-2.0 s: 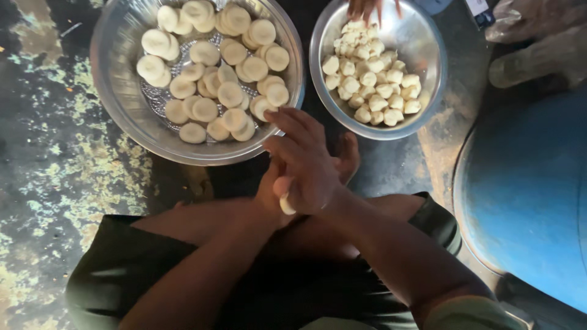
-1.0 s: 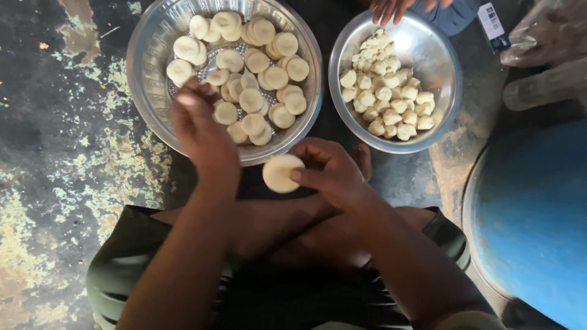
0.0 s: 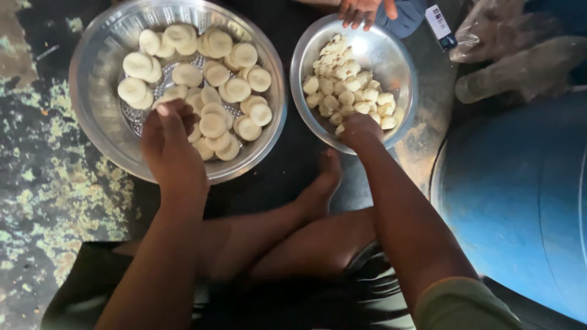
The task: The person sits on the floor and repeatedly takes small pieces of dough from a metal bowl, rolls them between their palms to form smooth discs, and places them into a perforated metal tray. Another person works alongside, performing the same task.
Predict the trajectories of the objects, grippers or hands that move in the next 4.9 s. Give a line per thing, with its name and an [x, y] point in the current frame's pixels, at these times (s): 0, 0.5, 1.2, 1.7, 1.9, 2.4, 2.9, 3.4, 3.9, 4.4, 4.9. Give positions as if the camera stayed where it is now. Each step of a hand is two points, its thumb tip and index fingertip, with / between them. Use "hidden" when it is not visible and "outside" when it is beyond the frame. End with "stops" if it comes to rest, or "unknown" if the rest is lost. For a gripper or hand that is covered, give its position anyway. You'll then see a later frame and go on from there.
white dough disc: [342, 131] [290, 154] [265, 177] [291, 186] [307, 192] [292, 190] [294, 187] [293, 200] [301, 193] [291, 169] [276, 163]
left hand: [164, 107]/[180, 104] [228, 119]/[248, 120] [234, 146]/[269, 126] [287, 159]/[290, 126] [286, 183]/[291, 120] [299, 164]/[280, 125] [292, 166]/[269, 130] [287, 158]/[258, 123] [279, 161]/[267, 121] [256, 151]/[300, 157] [227, 145]/[258, 136]
right hand: [343, 139]/[346, 131] [298, 160]/[293, 149] [273, 172]/[273, 163] [359, 159]/[375, 136] [311, 189]/[303, 111] [307, 177]/[313, 143] [287, 162]/[300, 123] [308, 176]/[282, 130] [325, 150]/[290, 121] [351, 133]/[330, 91] [280, 171]/[277, 151]

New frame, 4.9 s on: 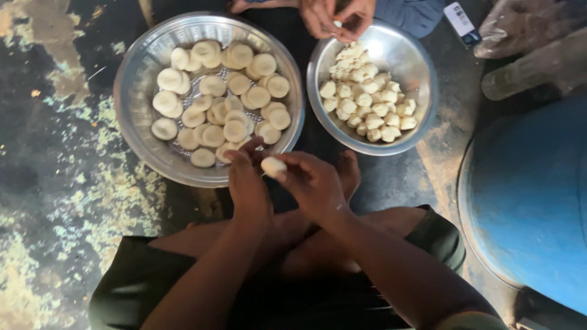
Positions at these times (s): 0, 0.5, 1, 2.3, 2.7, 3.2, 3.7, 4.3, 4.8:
white dough disc: [273, 167] [279, 196] [278, 219] hidden hidden [209, 142] stops
white dough disc: hidden hidden hidden hidden [380, 137] [273, 190] [269, 178] hidden hidden
left hand: [229, 151]/[261, 141] [247, 150]/[297, 149] [273, 181]/[278, 170] [162, 118]/[188, 116] [189, 124]/[208, 124] [244, 148]/[294, 135] [231, 154]/[281, 134] [260, 161]/[311, 134] [267, 172]/[279, 132]
right hand: [277, 175]/[276, 156] [284, 181]/[278, 177] [258, 186]/[263, 149] [373, 127]/[376, 117] [374, 145]/[382, 129] [275, 197]/[280, 182] [272, 175]/[280, 171] [306, 178]/[322, 124] [288, 181]/[294, 140]

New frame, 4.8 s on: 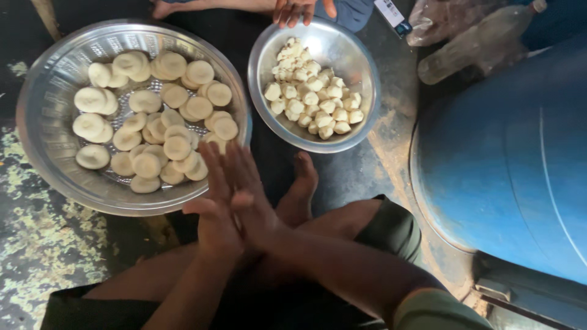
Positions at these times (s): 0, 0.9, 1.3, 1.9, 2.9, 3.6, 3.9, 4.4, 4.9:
white dough disc: hidden [248, 227] [248, 226] [249, 216] [206, 200] [241, 245] [237, 228] [229, 181] [194, 126]
left hand: [202, 193]/[214, 146] [230, 187]/[238, 174] [215, 196]/[205, 163] [213, 182]/[232, 172] [145, 177]/[190, 156] [218, 219]/[233, 175] [233, 184]/[241, 170] [113, 163]/[130, 151] [131, 155]/[150, 154]
right hand: [229, 198]/[232, 151] [241, 182]/[217, 153] [241, 205]/[221, 149] [276, 154]/[230, 134] [205, 236]/[199, 203] [208, 231]/[202, 186] [220, 205]/[210, 162] [229, 182]/[227, 172] [319, 106]/[322, 104]

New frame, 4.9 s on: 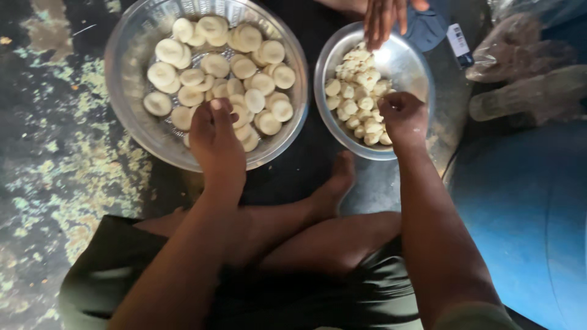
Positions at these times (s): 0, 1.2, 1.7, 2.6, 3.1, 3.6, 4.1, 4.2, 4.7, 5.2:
white dough disc: hidden [276, 173] [303, 153] [349, 166] [337, 180] [330, 187] [334, 183] [326, 179] [324, 175] [302, 141]
left hand: [216, 101]/[228, 105] [250, 126]/[296, 119] [256, 125]/[294, 108] [310, 158]/[303, 115] [310, 154]/[297, 119] [318, 154]/[278, 121] [300, 151]/[279, 118] [287, 146]/[274, 115] [275, 147]/[272, 114] [256, 134]/[287, 124]
right hand: [381, 106]/[383, 105] [275, 179]/[280, 167] [296, 155]/[297, 148] [340, 155]/[317, 109] [340, 158]/[321, 109] [340, 157]/[302, 124] [328, 142]/[322, 111] [325, 149]/[312, 110] [334, 158]/[310, 106] [292, 162]/[297, 137]

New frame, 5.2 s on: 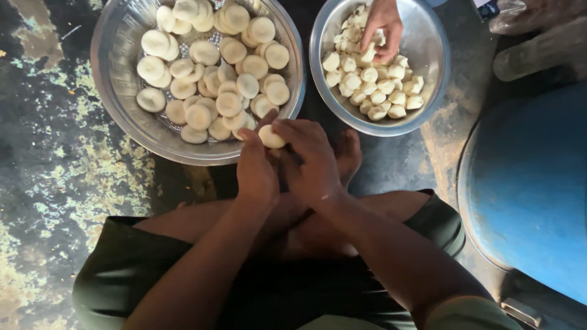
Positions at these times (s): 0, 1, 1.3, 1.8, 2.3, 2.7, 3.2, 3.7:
white dough disc: [271, 137] [276, 206] [280, 197] [258, 163] [275, 101] stops
white dough disc: hidden hidden hidden hidden hidden hidden [356, 99] [268, 167]
left hand: [240, 129]/[276, 114] [270, 174]/[291, 145] [274, 160]/[283, 150] [225, 110]/[243, 108] [177, 91]/[192, 91] [202, 92]/[211, 97] [234, 99]/[241, 99] [221, 119]/[282, 93]
right hand: [281, 155]/[282, 129] [260, 188]/[259, 143] [265, 160]/[267, 131] [265, 160]/[264, 151] [281, 140]/[283, 141] [372, 108]/[382, 102] [360, 105]/[363, 96] [268, 171]/[279, 156]

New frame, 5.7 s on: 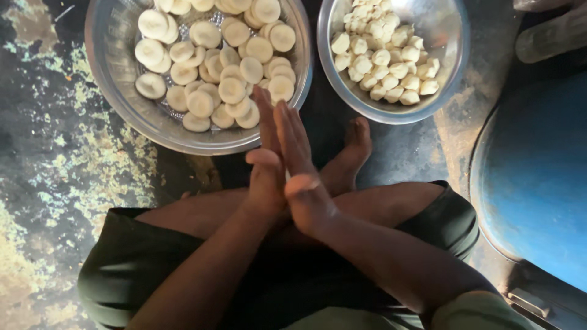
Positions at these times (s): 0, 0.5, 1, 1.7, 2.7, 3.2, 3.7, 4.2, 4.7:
white dough disc: [287, 175] [289, 174] [283, 179] [291, 172] [244, 152] [286, 206] [287, 199] [256, 183] [219, 101]
left hand: [302, 140]/[292, 87] [277, 148]/[265, 101] [268, 142]/[262, 105] [278, 157]/[256, 109] [198, 115]/[242, 103] [266, 146]/[301, 146] [292, 161]/[291, 143] [159, 101]/[175, 94] [154, 94]/[173, 93]
right hand: [293, 158]/[286, 102] [296, 151]/[291, 104] [289, 156]/[281, 107] [309, 132]/[294, 104] [253, 175]/[252, 144] [277, 186]/[273, 147] [281, 165]/[283, 122] [267, 171]/[263, 164] [324, 105]/[326, 100]

